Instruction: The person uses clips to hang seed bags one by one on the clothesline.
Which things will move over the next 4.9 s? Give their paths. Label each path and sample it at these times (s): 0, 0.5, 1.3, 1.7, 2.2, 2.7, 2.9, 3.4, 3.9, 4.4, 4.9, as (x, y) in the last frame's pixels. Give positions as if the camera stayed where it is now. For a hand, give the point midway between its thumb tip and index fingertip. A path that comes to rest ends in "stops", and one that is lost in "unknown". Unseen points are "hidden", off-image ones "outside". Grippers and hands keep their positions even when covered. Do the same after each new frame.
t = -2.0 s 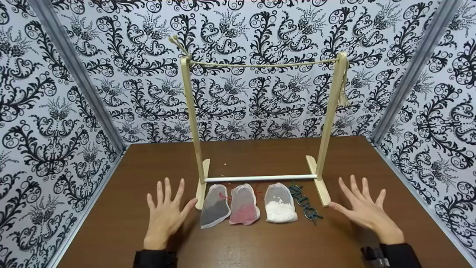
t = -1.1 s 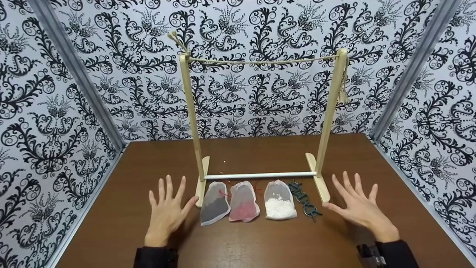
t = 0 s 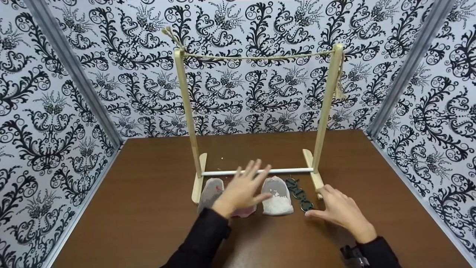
dark green clip: (306, 205) (306, 205) (306, 205) (308, 204) (296, 192) (290, 191) (291, 191) (290, 193) (290, 192) (291, 190) (295, 186)
left hand: (272, 183) (300, 201) (306, 208) (307, 206) (296, 195) (290, 196) (289, 196) (289, 196) (291, 196) (291, 193) (285, 187)
right hand: (312, 206) (313, 216) (314, 214) (313, 208) (304, 194) (297, 193) (297, 193) (296, 193) (297, 193) (298, 189) (302, 183)

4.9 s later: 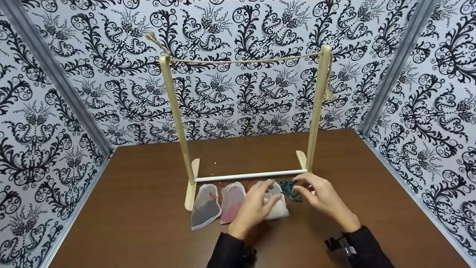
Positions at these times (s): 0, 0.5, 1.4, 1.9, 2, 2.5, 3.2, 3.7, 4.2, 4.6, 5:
mesh bag of white seeds: (274, 201) (274, 201) (272, 199) (275, 199) (275, 200) (278, 201) (280, 206) (278, 198) (279, 168) (276, 149) (277, 119)
dark green clip: (289, 189) (291, 186) (290, 188) (290, 189) (289, 189) (289, 190) (289, 191) (293, 184) (301, 160) (301, 137) (304, 101)
left hand: (278, 190) (261, 192) (263, 198) (264, 201) (265, 200) (269, 202) (270, 206) (271, 192) (272, 164) (269, 140) (266, 109)
right hand: (296, 186) (299, 185) (298, 187) (297, 190) (297, 191) (296, 193) (296, 191) (301, 183) (308, 161) (308, 137) (312, 101)

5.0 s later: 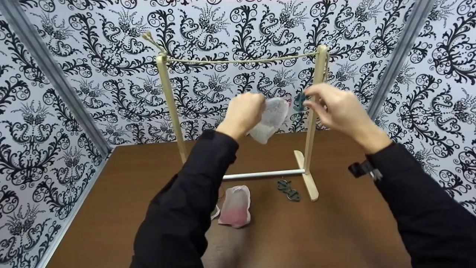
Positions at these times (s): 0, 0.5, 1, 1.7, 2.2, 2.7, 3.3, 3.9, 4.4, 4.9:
mesh bag of white seeds: (271, 119) (277, 98) (279, 90) (283, 87) (285, 88) (284, 89) (283, 96) (287, 96) stops
dark green clip: (300, 101) (303, 61) (298, 55) (295, 57) (294, 57) (297, 57) (294, 66) (292, 70) stops
left hand: (263, 108) (269, 85) (271, 78) (279, 70) (282, 70) (282, 71) (280, 82) (281, 96) (276, 106) (270, 133)
right hand: (308, 101) (313, 61) (306, 52) (302, 54) (302, 51) (300, 56) (299, 74) (293, 97) (290, 115) (295, 155)

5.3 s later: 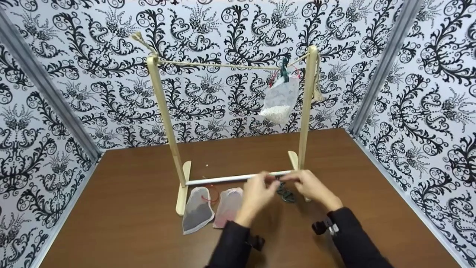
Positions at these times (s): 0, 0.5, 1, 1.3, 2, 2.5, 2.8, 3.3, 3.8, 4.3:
dark green clip: (287, 197) (286, 203) (285, 209) (284, 208) (281, 207) (278, 203) (276, 197) stops
left hand: (278, 181) (289, 201) (287, 212) (284, 212) (282, 210) (280, 207) (279, 201) stops
right hand: (289, 184) (289, 196) (287, 206) (287, 208) (287, 209) (285, 200) (284, 195) stops

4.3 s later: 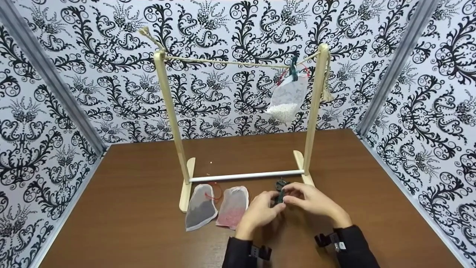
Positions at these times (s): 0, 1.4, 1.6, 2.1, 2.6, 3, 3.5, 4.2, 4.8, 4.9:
mesh bag of red seeds: (233, 207) (233, 207) (233, 207) (235, 208) (235, 208) (237, 209) (238, 209) (241, 210) (247, 191) (249, 186)
dark green clip: (280, 197) (282, 190) (281, 190) (282, 190) (282, 192) (281, 193) (282, 194) (282, 192) (287, 187) (289, 183)
left hand: (284, 201) (246, 187) (236, 188) (228, 198) (227, 207) (227, 208) (228, 207) (232, 205) (245, 184) (245, 179)
right hand: (285, 197) (289, 189) (289, 189) (289, 189) (288, 191) (288, 192) (287, 192) (286, 191) (292, 184) (293, 181)

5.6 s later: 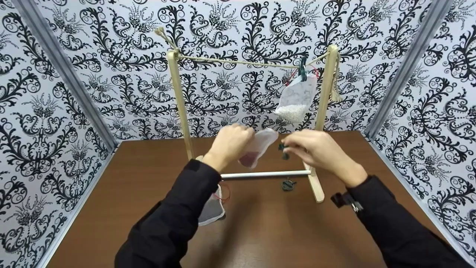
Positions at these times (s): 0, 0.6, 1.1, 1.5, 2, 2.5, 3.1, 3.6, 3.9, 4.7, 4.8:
mesh bag of red seeds: (256, 148) (255, 130) (251, 109) (248, 96) (254, 91) (256, 91) (256, 92) (256, 94) (255, 94) (260, 102) (260, 101)
dark green clip: (284, 150) (276, 119) (273, 95) (275, 67) (269, 63) (270, 62) (267, 66) (268, 58) (266, 62) (265, 74) (265, 74)
left hand: (249, 142) (250, 121) (241, 101) (239, 93) (244, 84) (248, 85) (250, 83) (251, 77) (250, 82) (257, 102) (258, 105)
right hand: (286, 152) (280, 120) (279, 94) (280, 66) (276, 57) (276, 55) (271, 60) (267, 59) (268, 64) (266, 94) (266, 98)

